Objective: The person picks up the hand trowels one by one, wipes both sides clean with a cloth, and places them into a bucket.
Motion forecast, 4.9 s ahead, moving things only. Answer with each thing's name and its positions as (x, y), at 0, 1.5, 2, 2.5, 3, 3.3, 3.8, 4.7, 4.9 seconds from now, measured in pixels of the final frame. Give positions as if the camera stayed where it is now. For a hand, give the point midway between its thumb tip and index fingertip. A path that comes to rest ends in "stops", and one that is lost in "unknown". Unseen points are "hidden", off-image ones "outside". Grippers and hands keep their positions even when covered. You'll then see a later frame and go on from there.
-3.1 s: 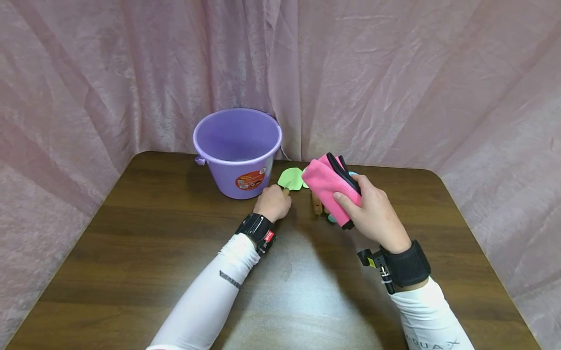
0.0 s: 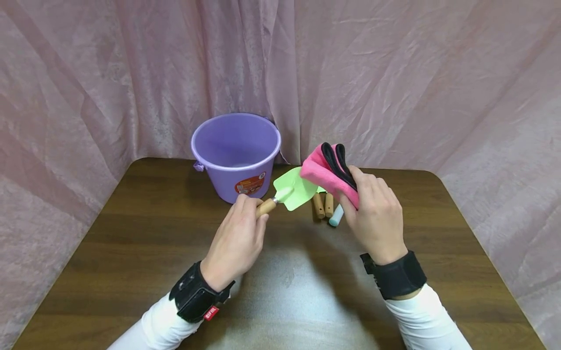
pink cloth with black trim: (330, 173) (302, 194) (309, 188) (324, 179) (332, 176) (325, 179) (311, 192) (309, 200) (312, 197)
right hand: (341, 179) (313, 199) (322, 192) (335, 183) (344, 180) (338, 184) (324, 194) (317, 198) (322, 195)

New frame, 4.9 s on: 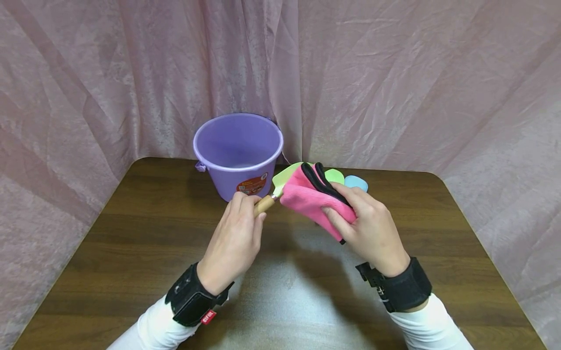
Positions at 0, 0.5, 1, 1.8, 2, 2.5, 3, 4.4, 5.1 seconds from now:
pink cloth with black trim: (315, 198) (324, 188) (331, 179) (317, 187) (311, 193) (304, 206) (305, 206) (336, 183) (323, 189)
right hand: (325, 197) (337, 188) (344, 183) (329, 192) (322, 197) (314, 207) (315, 207) (350, 186) (337, 191)

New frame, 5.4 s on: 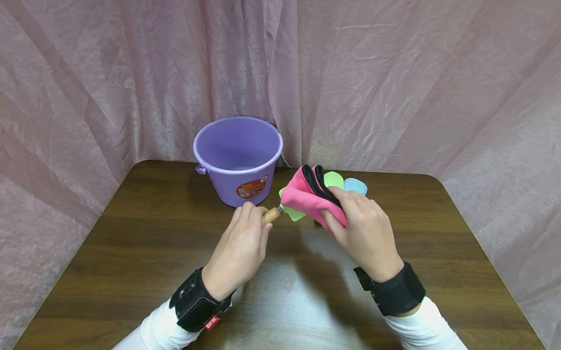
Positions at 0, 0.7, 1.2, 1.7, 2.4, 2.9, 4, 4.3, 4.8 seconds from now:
pink cloth with black trim: (312, 196) (306, 207) (316, 198) (328, 186) (325, 187) (315, 195) (307, 205) (315, 202) (325, 193)
green trowel with wooden handle: (283, 207) (275, 215) (282, 205) (280, 204) (279, 204) (279, 204) (275, 206) (282, 212) (289, 208)
right hand: (325, 200) (315, 206) (327, 199) (341, 190) (337, 191) (328, 200) (324, 206) (334, 201) (341, 194)

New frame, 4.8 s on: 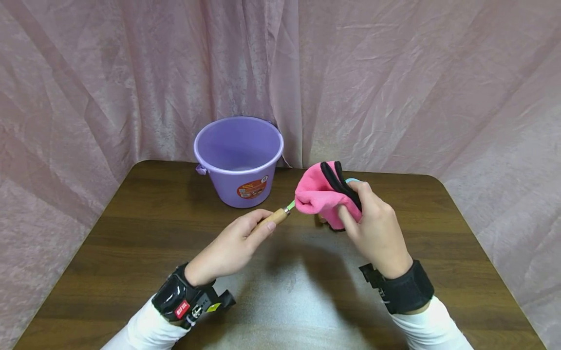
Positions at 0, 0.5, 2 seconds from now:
pink cloth with black trim: (326, 193) (336, 189) (334, 191)

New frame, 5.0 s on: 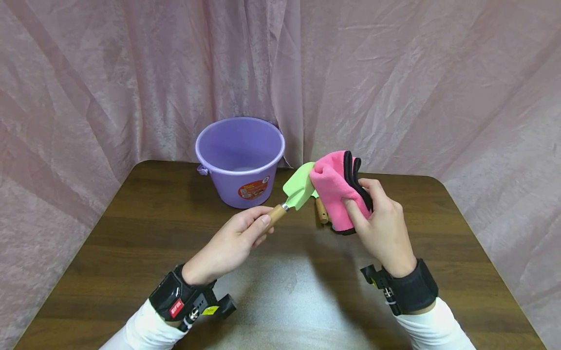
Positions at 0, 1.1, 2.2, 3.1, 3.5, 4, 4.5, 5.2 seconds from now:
pink cloth with black trim: (338, 190) (315, 204) (335, 191) (335, 192) (329, 193) (316, 200) (320, 201) (337, 190)
right hand: (348, 191) (333, 204) (346, 192) (344, 193) (339, 197) (332, 204) (335, 201) (349, 192)

